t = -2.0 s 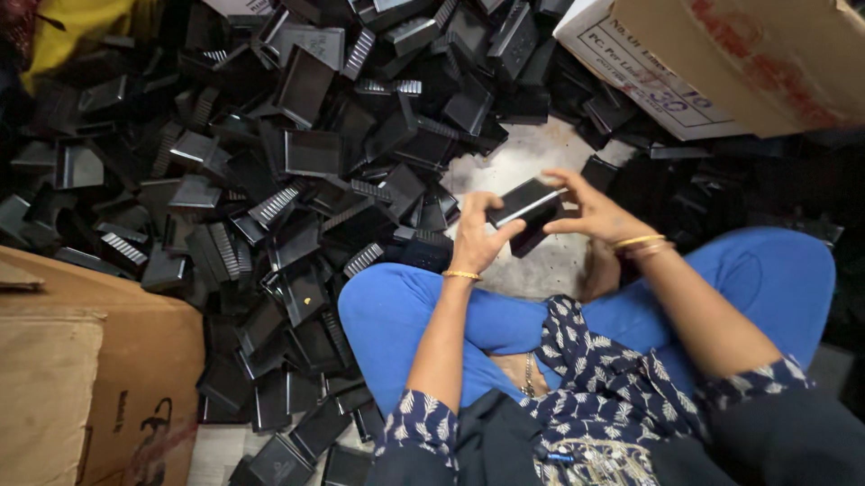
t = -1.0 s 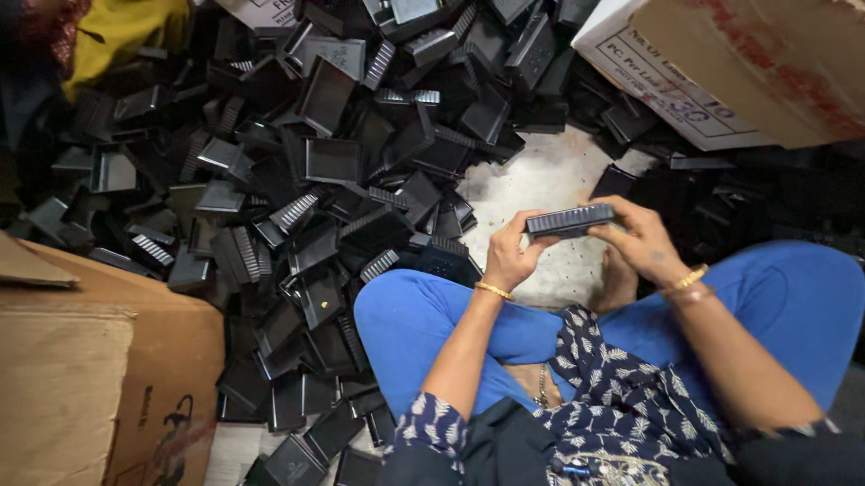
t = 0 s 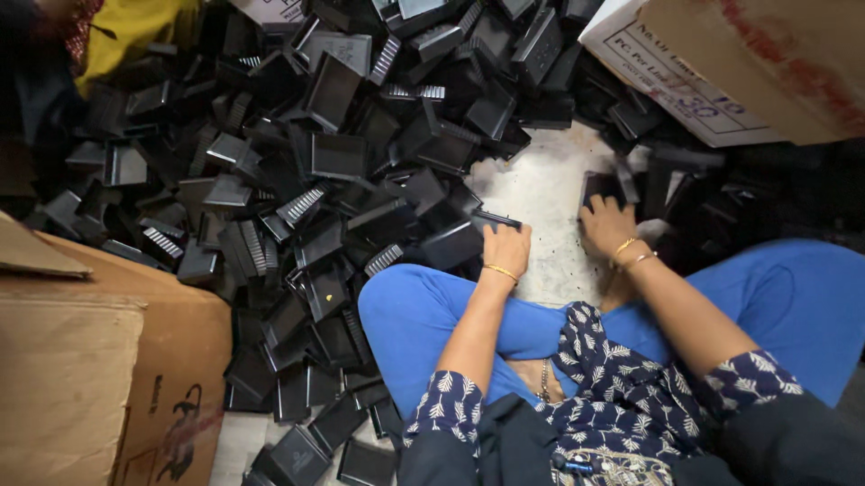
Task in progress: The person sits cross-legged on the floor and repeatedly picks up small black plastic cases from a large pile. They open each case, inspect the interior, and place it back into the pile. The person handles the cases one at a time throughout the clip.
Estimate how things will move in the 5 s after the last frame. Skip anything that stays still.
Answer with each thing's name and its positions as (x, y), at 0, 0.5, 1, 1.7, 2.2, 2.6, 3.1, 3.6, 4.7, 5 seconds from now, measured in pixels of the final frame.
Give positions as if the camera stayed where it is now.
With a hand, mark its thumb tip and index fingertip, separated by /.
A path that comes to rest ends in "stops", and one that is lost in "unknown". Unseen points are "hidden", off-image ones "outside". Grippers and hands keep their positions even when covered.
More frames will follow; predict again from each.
black plastic case half: (603, 190) (587, 179) (577, 181) (583, 182) (595, 184) (585, 205) (582, 211) (570, 234) hidden hidden
black plastic case half: hidden hidden hidden hidden (505, 191) (500, 193) (550, 197) (560, 233) hidden hidden
black plastic case half: (496, 221) (520, 250) (548, 283) stops
left hand: (523, 240)/(523, 228) (526, 237)/(530, 208) (520, 227)/(509, 195) (530, 255)/(521, 221) (525, 204)/(490, 171) (519, 207)/(481, 175) (542, 235)/(536, 193) (546, 265)/(561, 223) (534, 241)/(535, 195) (510, 240)/(512, 229)
right hand: (576, 236)/(582, 211) (564, 231)/(570, 214) (556, 235)/(555, 198) (560, 227)/(577, 198) (594, 194)/(614, 173) (587, 215)/(568, 186) (578, 237)/(585, 174) (583, 269)/(584, 174) (854, 61)/outside (560, 221)/(565, 179)

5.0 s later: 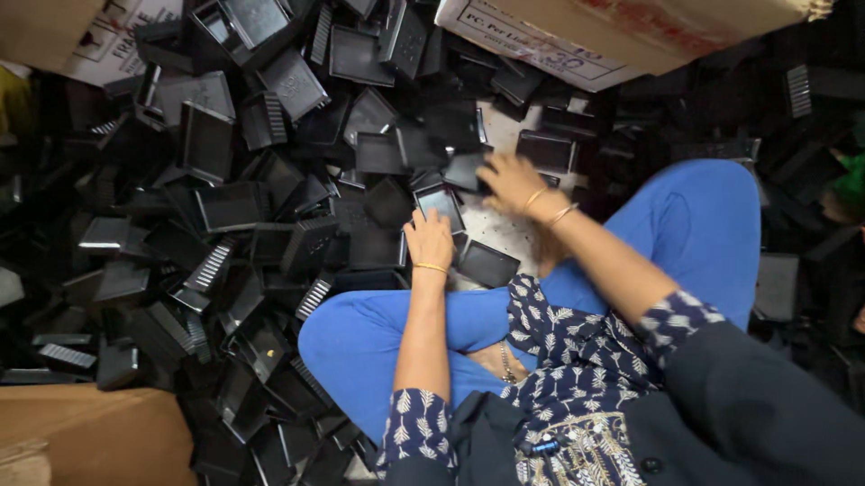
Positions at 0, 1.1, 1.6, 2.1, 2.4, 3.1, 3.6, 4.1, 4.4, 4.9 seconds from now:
black plastic case half: (487, 263) (444, 244) (485, 168) (485, 190) (473, 205) (492, 148) hidden hidden hidden hidden
black plastic case half: hidden (381, 184) (434, 188) (459, 189) (464, 206) (483, 146) hidden hidden hidden hidden
black plastic case half: hidden hidden hidden hidden hidden (444, 239) (450, 257) stops
left hand: (445, 228)/(443, 217) (414, 188)/(370, 177) (455, 198)/(418, 167) (473, 213)/(446, 168) (482, 219)/(456, 170) (447, 201)/(428, 176) (406, 231)/(375, 195) (402, 220)/(381, 187) (435, 206)/(431, 176) (448, 198)/(425, 186)
right hand: (482, 198)/(475, 157) (454, 257)/(452, 223) (502, 162)/(506, 156) (487, 230)/(485, 152) (480, 240)/(476, 156) (544, 142)/(538, 126) (472, 233)/(439, 217) (511, 230)/(501, 183) (501, 204)/(500, 166) (495, 203)/(500, 165)

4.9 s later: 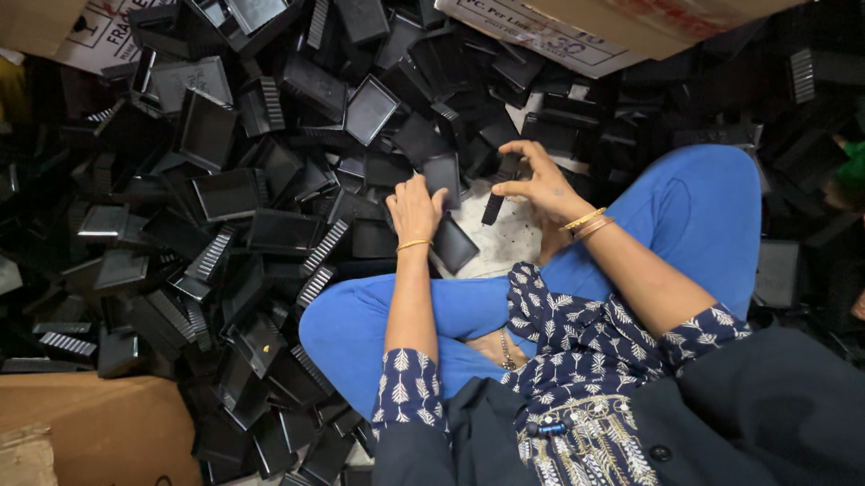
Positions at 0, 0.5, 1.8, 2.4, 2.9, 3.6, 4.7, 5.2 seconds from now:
black plastic case half: (500, 192) (480, 211) hidden hidden hidden hidden hidden hidden
black plastic case half: (441, 178) (460, 182) hidden hidden hidden hidden hidden hidden
black plastic case half: (453, 244) (453, 244) (453, 244) (484, 217) (509, 198) (480, 173) hidden hidden
black plastic case half: hidden hidden (448, 190) (445, 197) (446, 181) (472, 171) hidden hidden
left hand: (448, 187)/(425, 176) (456, 190)/(445, 182) (427, 224)/(425, 184) (440, 201)/(407, 166) (467, 207)/(421, 150) (482, 196)/(452, 160) (439, 178)/(390, 146) (435, 177)/(387, 147)
right hand: (496, 192)/(500, 153) (488, 193)/(481, 168) unknown

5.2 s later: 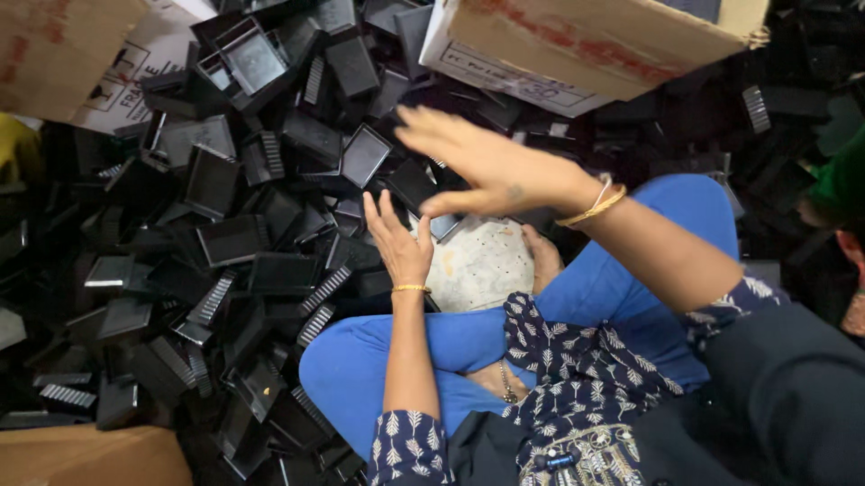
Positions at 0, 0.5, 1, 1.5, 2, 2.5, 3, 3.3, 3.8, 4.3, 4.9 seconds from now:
black plastic case half: hidden (445, 233) (451, 224) (451, 224) (451, 223) (531, 267) (469, 214) (493, 226) (472, 222) (469, 227) (490, 214)
black plastic case half: hidden hidden (506, 173) (509, 184) (498, 201) (520, 193) (512, 220) (504, 228) (494, 228) (484, 235) (497, 218)
left hand: (429, 215)/(383, 190) (444, 241)/(444, 226) (444, 208)/(436, 202) (468, 252)/(468, 221) (447, 219)/(421, 197) (538, 294)/(540, 241) (469, 222)/(455, 210) (508, 240)/(475, 202) (487, 235)/(461, 200) (482, 248)/(457, 211) (498, 253)/(472, 211)
right hand: (438, 219)/(413, 138) (522, 224)/(518, 188) (525, 166)/(518, 152) (527, 194)/(522, 176) (516, 212)/(519, 157) (533, 171)/(539, 133) (511, 190)/(516, 164) (505, 197)/(500, 167) (503, 211)/(500, 164) (494, 221)/(493, 170) (511, 187)/(503, 170)

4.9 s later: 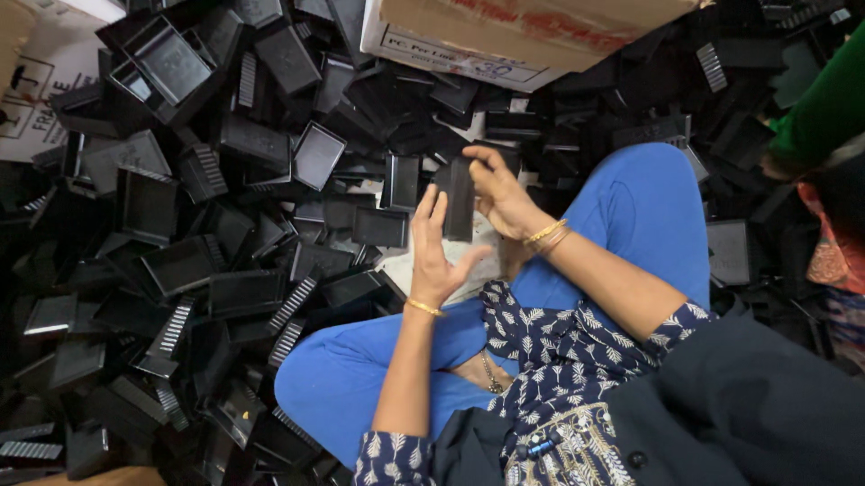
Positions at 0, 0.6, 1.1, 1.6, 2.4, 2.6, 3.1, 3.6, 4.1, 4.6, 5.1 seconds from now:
black plastic case half: hidden hidden hidden hidden (495, 161) (491, 166) (481, 178) (448, 240) (449, 237) (454, 231) (454, 226)
left hand: (469, 239)/(436, 200) (453, 238)/(432, 208) (456, 243)/(440, 207) (461, 233)/(435, 198) (452, 228)/(446, 190) (451, 238)/(458, 205) (442, 230)/(436, 218) (430, 218)/(420, 207) (445, 228)/(422, 194) (460, 237)/(433, 197) (463, 236)/(437, 197)
right hand: (475, 169)/(465, 152) (473, 192)/(455, 153) (464, 213)/(452, 155) (470, 188)/(458, 149) (539, 45)/(559, 13) (469, 157)/(466, 127) (489, 202)/(476, 173) (463, 243)/(441, 191) (454, 226)/(447, 164) (460, 219)/(448, 146) (463, 237)/(450, 142)

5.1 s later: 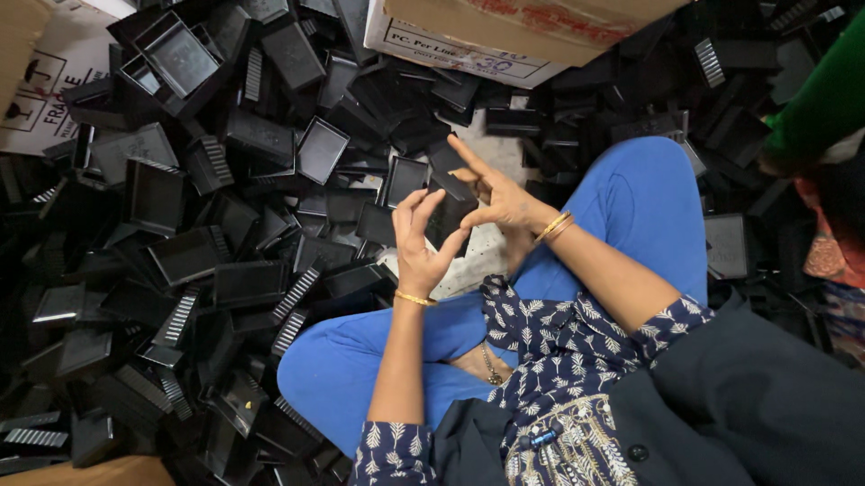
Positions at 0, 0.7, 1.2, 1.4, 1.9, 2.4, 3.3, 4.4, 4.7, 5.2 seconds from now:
black plastic case half: (446, 216) (445, 186) hidden hidden hidden hidden hidden hidden hidden hidden
black plastic case half: (456, 223) (453, 193) hidden hidden hidden hidden hidden hidden hidden hidden
black plastic case half: (406, 181) (406, 181) (407, 181) (407, 192) (406, 206) (408, 217) (441, 190) hidden hidden hidden
black plastic case half: hidden hidden hidden hidden (489, 177) (438, 175) (449, 193) hidden hidden hidden
black plastic case half: hidden hidden hidden hidden hidden hidden (399, 209) (412, 212) (434, 235) (442, 244)
black plastic case half: hidden hidden (445, 165) (445, 165) (445, 165) (445, 165) (445, 165) (445, 165) (432, 170) (446, 186)
left hand: (465, 233)/(440, 194) (441, 216)/(421, 197) (420, 215)/(412, 183) (431, 227)/(409, 213) (410, 221)/(382, 195) (427, 232)/(365, 191) (439, 220)/(419, 195) (450, 244)/(437, 201) (450, 250)/(436, 240) (376, 187)/(375, 154)
right hand: (464, 234)/(453, 141) (469, 184)/(455, 157) outside (482, 125)/(483, 92) (496, 193)/(472, 145) (462, 214)/(436, 161) (461, 187)/(447, 158) unknown

